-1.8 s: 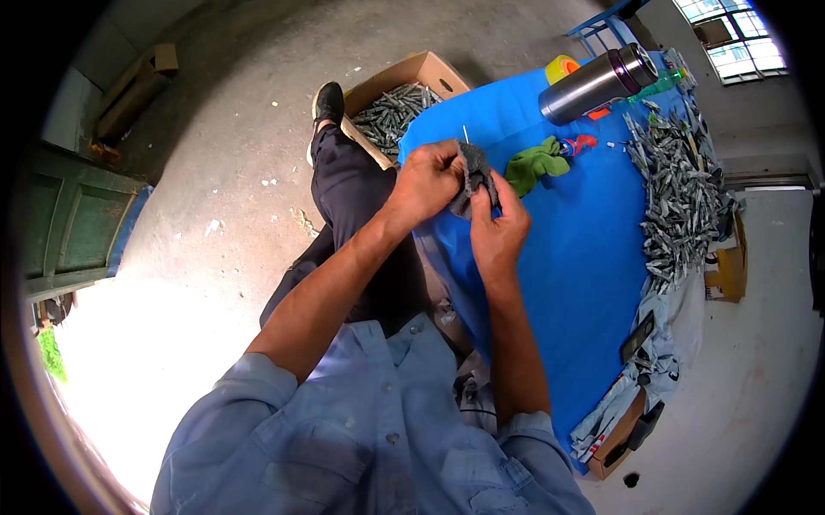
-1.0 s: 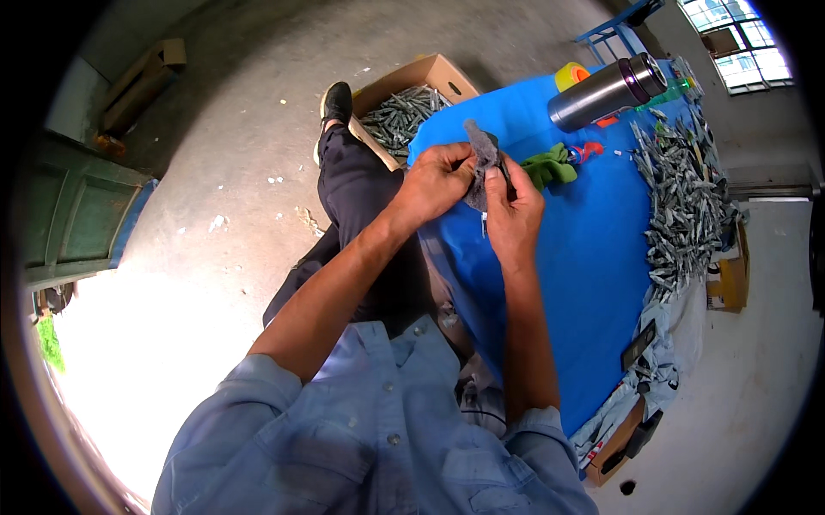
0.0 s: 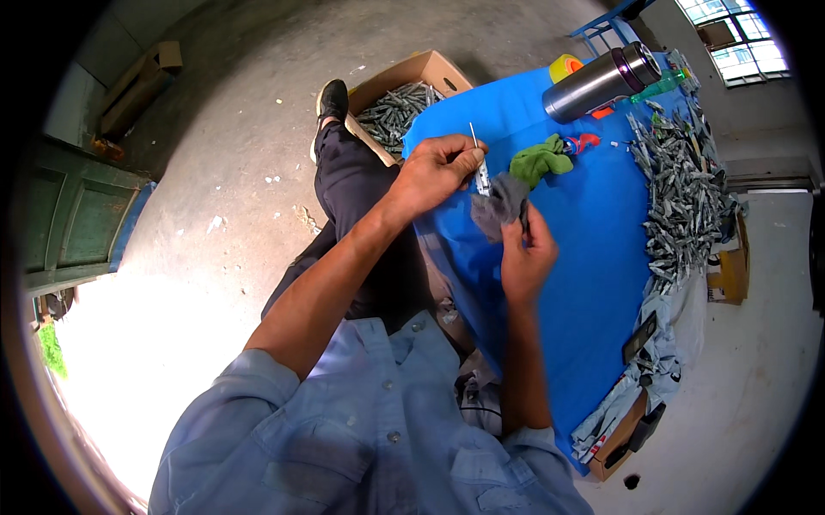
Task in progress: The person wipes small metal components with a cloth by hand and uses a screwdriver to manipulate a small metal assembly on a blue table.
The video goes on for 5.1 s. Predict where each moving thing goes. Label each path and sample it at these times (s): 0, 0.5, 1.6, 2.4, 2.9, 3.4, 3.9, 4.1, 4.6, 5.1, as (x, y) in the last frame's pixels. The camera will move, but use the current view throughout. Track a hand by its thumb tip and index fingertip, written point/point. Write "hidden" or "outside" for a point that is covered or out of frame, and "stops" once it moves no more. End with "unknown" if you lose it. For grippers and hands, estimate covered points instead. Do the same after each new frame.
dark gray wiping cloth: (500, 206) (484, 166) (506, 202) (479, 159) (476, 184) (560, 225) (504, 209) (502, 208) (520, 181) (503, 215)
slim silvery tube component with wire ends: (481, 175) (477, 156) (485, 178) (476, 157) (477, 186) (476, 182) (482, 177) (494, 176) (487, 187) (478, 199)
left hand: (482, 151)/(484, 161) (476, 152)/(475, 162) (481, 150)/(474, 168) (474, 153)/(473, 159) (468, 146)/(466, 163) (463, 140)/(466, 156) (466, 155)/(468, 159) (481, 154)/(480, 162) (489, 155)/(489, 159) (459, 197)/(457, 198)
right hand: (506, 216)/(516, 194) (482, 174)/(485, 160) (527, 191)/(523, 188) (494, 159)/(496, 152) (485, 187)/(489, 179) (573, 218)/(568, 212) (518, 207)/(521, 194) (507, 195)/(510, 182) (530, 163)/(535, 156) (527, 203)/(517, 196)

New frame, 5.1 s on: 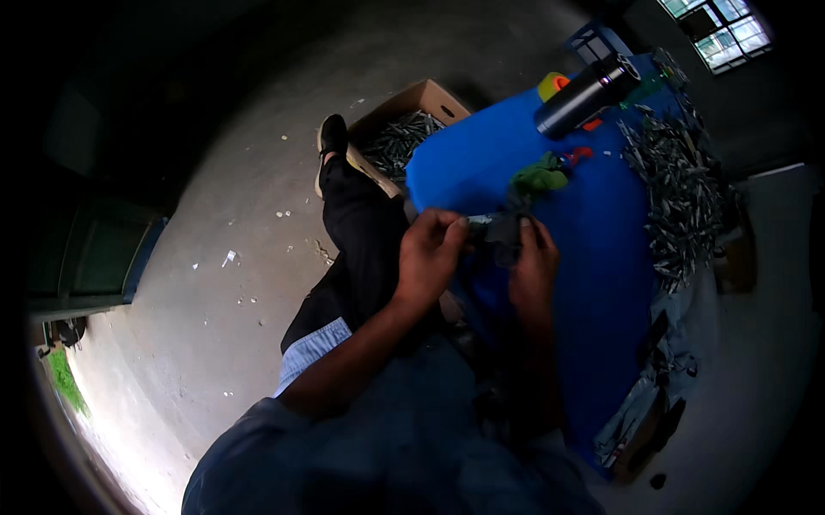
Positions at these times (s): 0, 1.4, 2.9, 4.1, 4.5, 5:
dark gray wiping cloth: (505, 234) (502, 257) (499, 241) (483, 256) stops
slim silvery tube component with wire ends: (480, 221) (515, 227) (487, 218) (470, 241) stops
left hand: (462, 221)/(460, 222) (475, 291)/(483, 273) (485, 225)/(483, 228) (466, 246)/(468, 239) stops
right hand: (527, 221)/(517, 215) (514, 247)/(493, 242) (490, 245)/(501, 232) (482, 259)/(489, 245) stops

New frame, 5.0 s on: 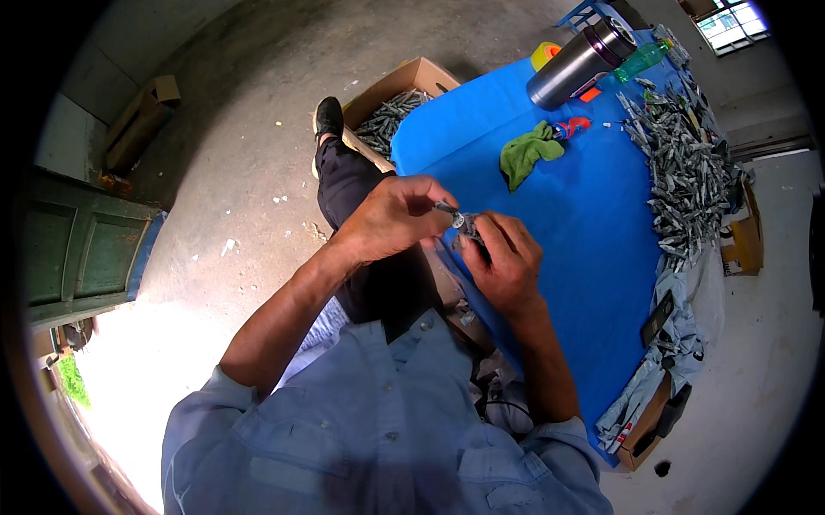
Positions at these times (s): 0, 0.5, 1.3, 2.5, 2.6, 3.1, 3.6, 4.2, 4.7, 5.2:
dark gray wiping cloth: (469, 232) (470, 231) (468, 237) (478, 248) (478, 248) (472, 205) (492, 250) (479, 207) (494, 248) (483, 227)
slim silvery tube component with wire ends: (456, 218) (457, 217) (455, 223) (476, 214) (477, 215) (470, 190) (480, 214) (468, 195) (480, 214) (472, 202)
left hand: (449, 221)/(453, 213) (451, 220)/(454, 211) (449, 230)/(448, 218) (465, 177)/(462, 190) stops
right hand: (470, 234)/(476, 219) (469, 234)/(477, 220) (467, 238)/(473, 224) (479, 245)/(493, 231) (480, 246)/(494, 233) (474, 205)/(480, 187) (497, 252)/(505, 235) (473, 214)/(484, 205) (496, 250)/(504, 241) (485, 223)/(491, 218)

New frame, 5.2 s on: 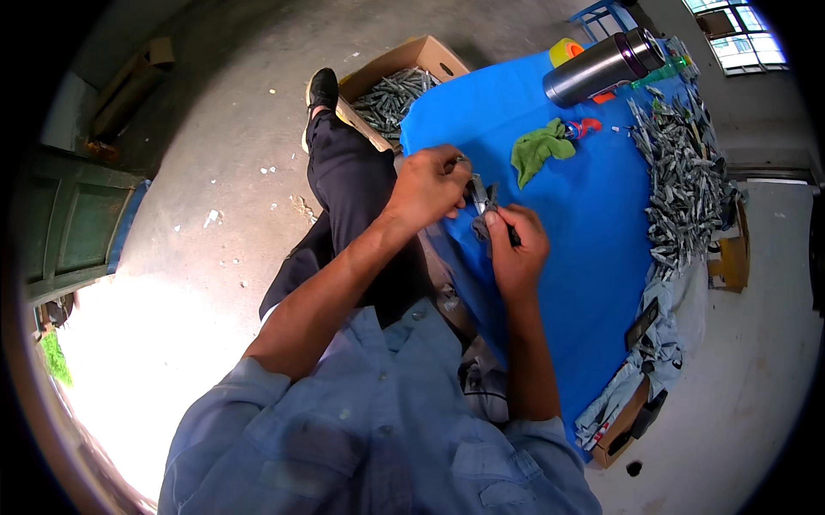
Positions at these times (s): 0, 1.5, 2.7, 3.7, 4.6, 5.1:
dark gray wiping cloth: (486, 219) (498, 222) (477, 188) (475, 192) (494, 208) (526, 249)
right hand: (489, 216)/(495, 210) (507, 228)/(511, 218) (485, 197)/(487, 190) (484, 198)/(486, 193) (502, 210)/(505, 203) (538, 248)/(543, 242)

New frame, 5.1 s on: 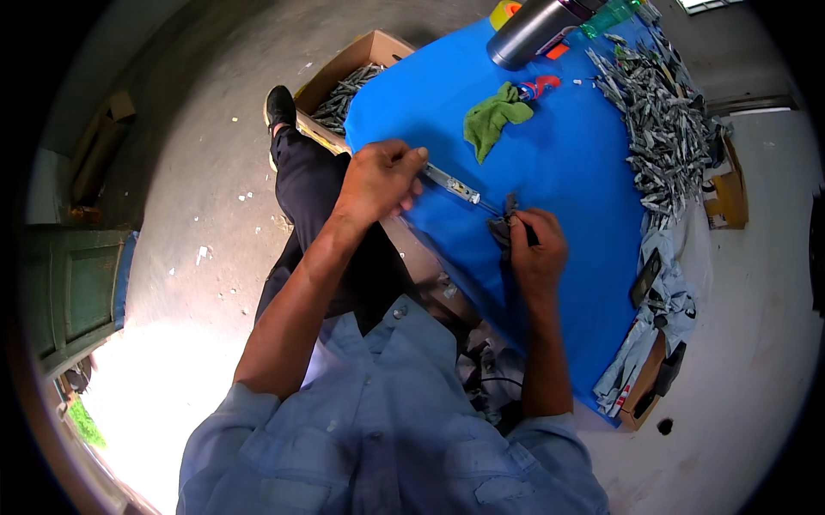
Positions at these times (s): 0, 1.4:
slim silvery tube component with wire ends: (451, 184) (429, 189)
left hand: (425, 150)/(417, 175) (401, 153)/(398, 164)
right hand: (515, 220)/(519, 213) (504, 202)/(508, 195)

